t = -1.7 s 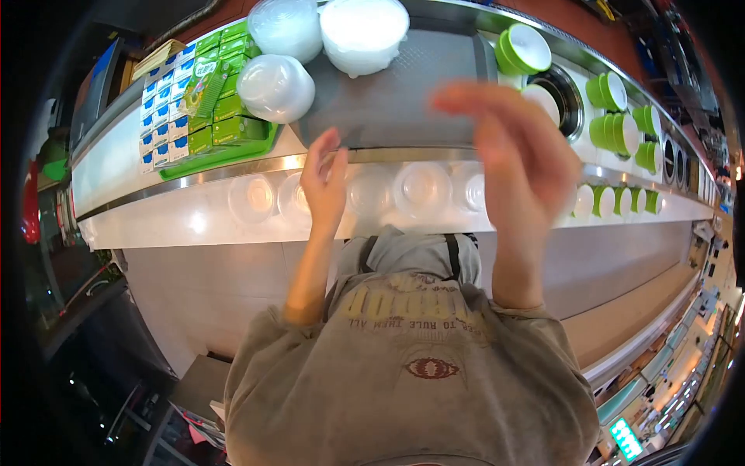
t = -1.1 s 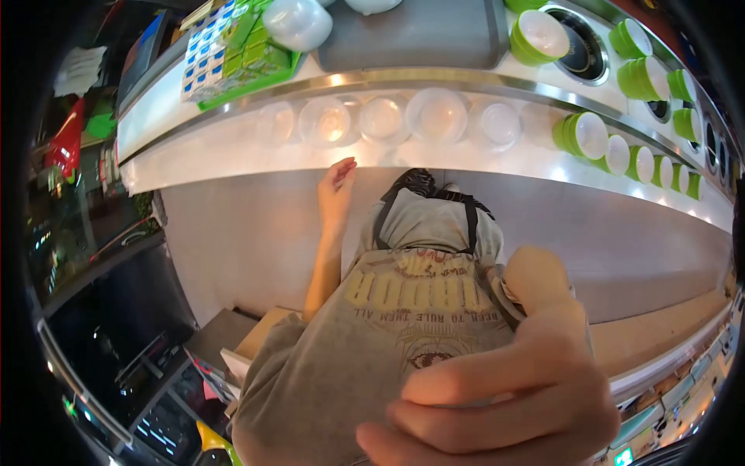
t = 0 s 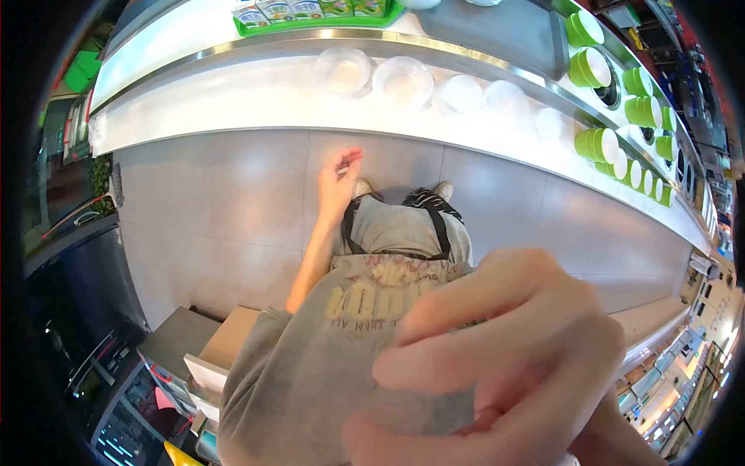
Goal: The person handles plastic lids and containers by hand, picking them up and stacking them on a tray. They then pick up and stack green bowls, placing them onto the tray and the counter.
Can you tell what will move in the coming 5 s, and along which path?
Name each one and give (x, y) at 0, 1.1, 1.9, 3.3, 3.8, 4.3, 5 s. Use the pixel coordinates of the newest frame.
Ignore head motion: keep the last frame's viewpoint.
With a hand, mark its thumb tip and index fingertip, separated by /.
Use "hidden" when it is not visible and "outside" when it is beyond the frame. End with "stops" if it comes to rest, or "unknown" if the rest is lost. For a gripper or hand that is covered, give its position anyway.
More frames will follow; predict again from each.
clear plastic container: (342, 71) (342, 71) (352, 82) (429, 88) (434, 96) (521, 55) (484, 14)
clear round plastic container: (403, 83) (382, 85) (350, 79) (429, 86) (433, 97) (518, 62) (482, 16)
small clear plastic container: (461, 96) (461, 96) (457, 96) (429, 86) (433, 97) (516, 66) (483, 17)
left hand: (357, 161)/(358, 149) (352, 102)/(354, 114) (339, 95)/(332, 90) (380, 75)/(391, 91) (412, 104)/(406, 83) (479, 47)/(501, 31) (434, 64)/(444, 46)
right hand: (376, 392)/(383, 372) (425, 166)/(418, 160) (460, 102)/(473, 122) (443, 114)/(445, 92) (472, 99)/(449, 113) (560, 67)/(531, 61) (502, 37)/(510, 26)

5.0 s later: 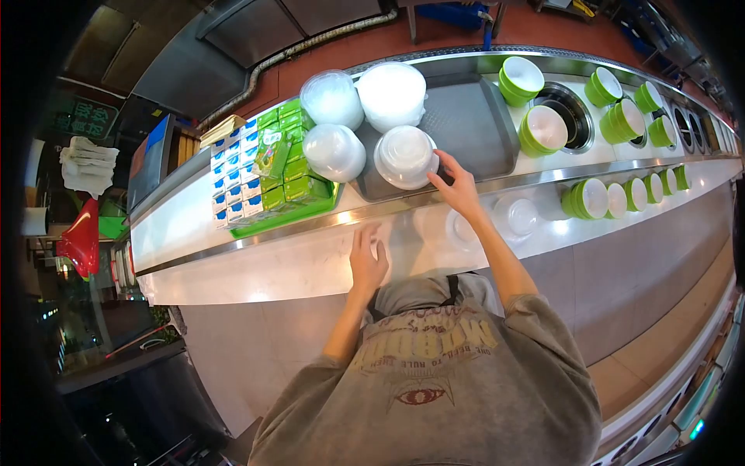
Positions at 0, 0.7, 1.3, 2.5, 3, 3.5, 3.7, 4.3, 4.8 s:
clear plastic lid: (462, 227) (462, 227) (463, 213) (390, 91) stops
clear plastic tub: (518, 217) (518, 217) hidden (523, 218) (516, 217) (484, 211) (428, 153) (392, 156) (392, 156)
left hand: (378, 243)/(379, 224) (398, 285)/(403, 277) (385, 284)/(390, 278) (435, 261)/(437, 252) (517, 214)/(498, 214) (450, 239)/(446, 231) (435, 243)/(434, 238) (424, 239)/(427, 234) (498, 217)/(499, 213)
right hand: (430, 176)/(435, 153) (492, 242)/(502, 238) (474, 247)/(487, 241) (514, 237)/(520, 227) (528, 218)/(537, 215) (515, 208)/(510, 195) (458, 149)/(456, 145) (439, 158)/(451, 149) (532, 291)/(529, 290)

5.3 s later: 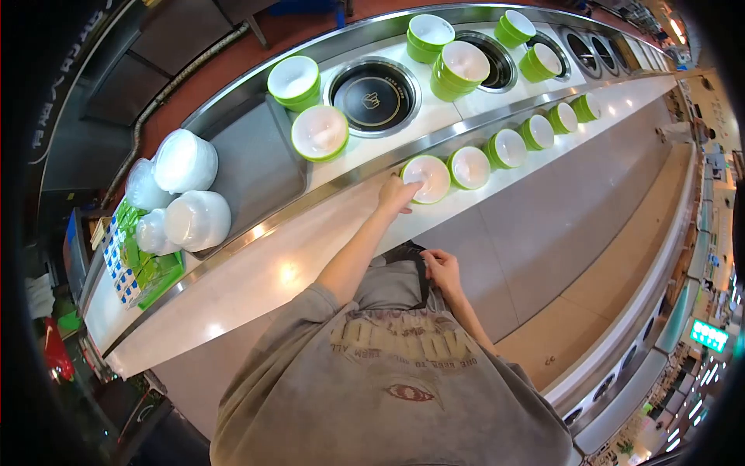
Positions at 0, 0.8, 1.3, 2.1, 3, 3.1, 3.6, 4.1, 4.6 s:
stack of green bowls: (425, 179) (333, 258) (260, 198) (228, 123) (228, 131) stops
stack of green bowls: (320, 133) (320, 133) (320, 133) (320, 133) (322, 134) (322, 142) (325, 197) (248, 99) (198, 109)
left hand: (420, 184)/(407, 187) (329, 277)/(299, 251) (247, 246)/(222, 214) (254, 241)/(250, 224) (313, 147)/(307, 145) (316, 155)/(311, 143) (303, 217)/(296, 172) (262, 227)/(234, 206) (277, 228)/(274, 211)
right hand: (424, 254)/(422, 254) (352, 251)/(340, 231) (255, 224)/(270, 153) (217, 155)/(237, 102) (362, 218)/(356, 213) (363, 196)/(356, 191) (350, 177)/(322, 187) (237, 113)/(259, 72) (189, 142)/(196, 80)

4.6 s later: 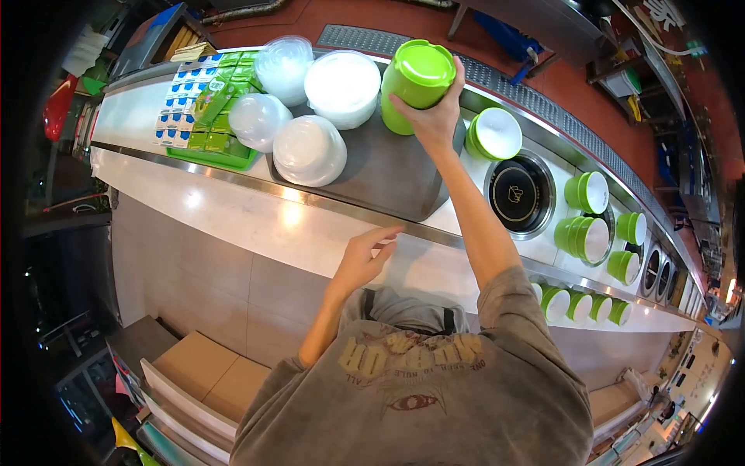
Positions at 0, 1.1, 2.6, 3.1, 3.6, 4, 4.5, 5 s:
stack of green bowls: (419, 73) (409, 86) stops
stack of green bowls: (494, 134) (486, 132) (416, 54) stops
stack of green bowls: (534, 295) (534, 295) (534, 295) (534, 295) (528, 300) (490, 308) (450, 281) (470, 46)
left hand: (393, 245)/(400, 228) (480, 147)/(474, 138) (370, 253)/(372, 225) (414, 273)/(423, 257) (525, 298)/(512, 288) (483, 301)/(490, 286) (425, 286)/(438, 249) (358, 250)/(356, 218)
right hand: (392, 98)/(455, 58) (482, 297)/(476, 289) (387, 82)/(441, 39) (475, 240)/(499, 220) (510, 334)/(503, 328) (512, 314)/(487, 303) (474, 294)/(450, 258) (432, 71)/(525, 42)

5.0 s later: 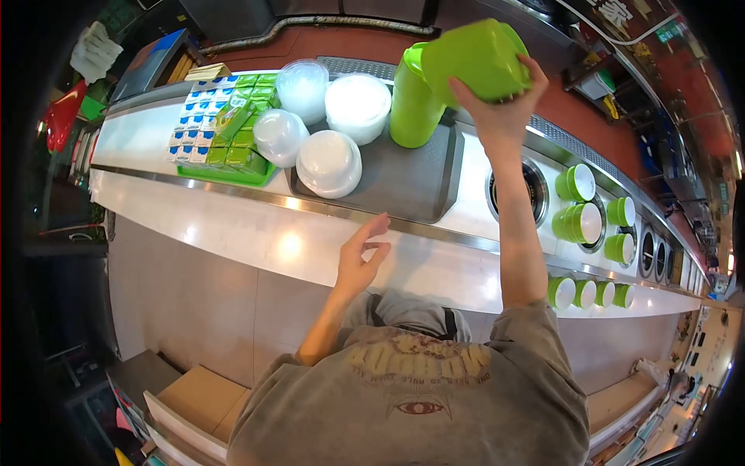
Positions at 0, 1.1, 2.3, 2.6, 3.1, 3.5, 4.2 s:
stack of green bowls: (477, 63) (435, 51) stops
stack of green bowls: (561, 292) (561, 292) (498, 294) (464, 255) (392, 177) (386, 177) (386, 177)
left hand: (387, 245)/(384, 216) (477, 278)/(484, 270) (485, 303)/(498, 272) (444, 272)/(439, 235) (366, 252)/(366, 234) (381, 250)/(388, 240) (587, 225)/(566, 212)
right hand: (454, 81)/(515, 57) (505, 307)/(503, 304) (519, 301)/(501, 277) (475, 276)/(486, 237) (380, 202)/(404, 171) (396, 217)/(422, 181) (521, 297)/(517, 292)

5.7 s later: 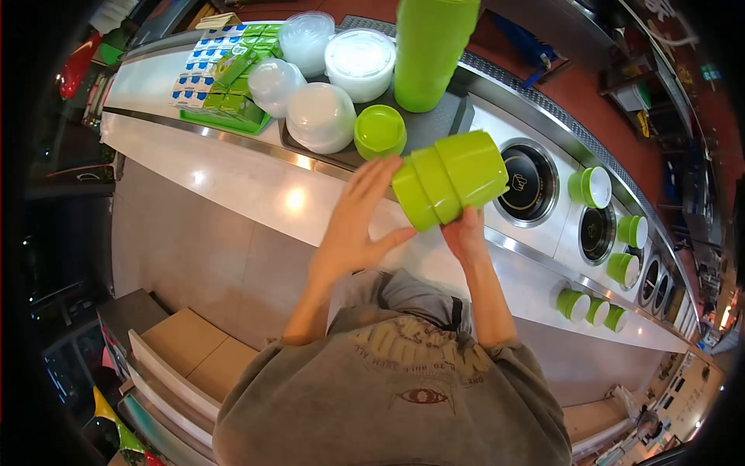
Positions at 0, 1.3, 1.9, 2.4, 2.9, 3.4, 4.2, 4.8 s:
stack of green bowls: (449, 178) (387, 119) (390, 126) stops
stack of green bowls: (573, 305) (573, 305) (573, 305) (574, 306) (523, 303) (504, 281) (391, 99) (397, 106)
left hand: (409, 231)/(401, 165) (356, 160)/(351, 137) (468, 229)/(477, 223) (576, 311)/(568, 297) (521, 304)/(524, 287) (484, 289)/(499, 264) (325, 128)/(349, 85) (337, 164)/(338, 136)
right hand: (460, 203)/(454, 171) (372, 157)/(422, 96) (512, 283)/(511, 276) (533, 338)/(529, 333) (536, 318)/(520, 306) (521, 293)/(487, 280) (373, 152)/(426, 65) (406, 166)/(468, 98)

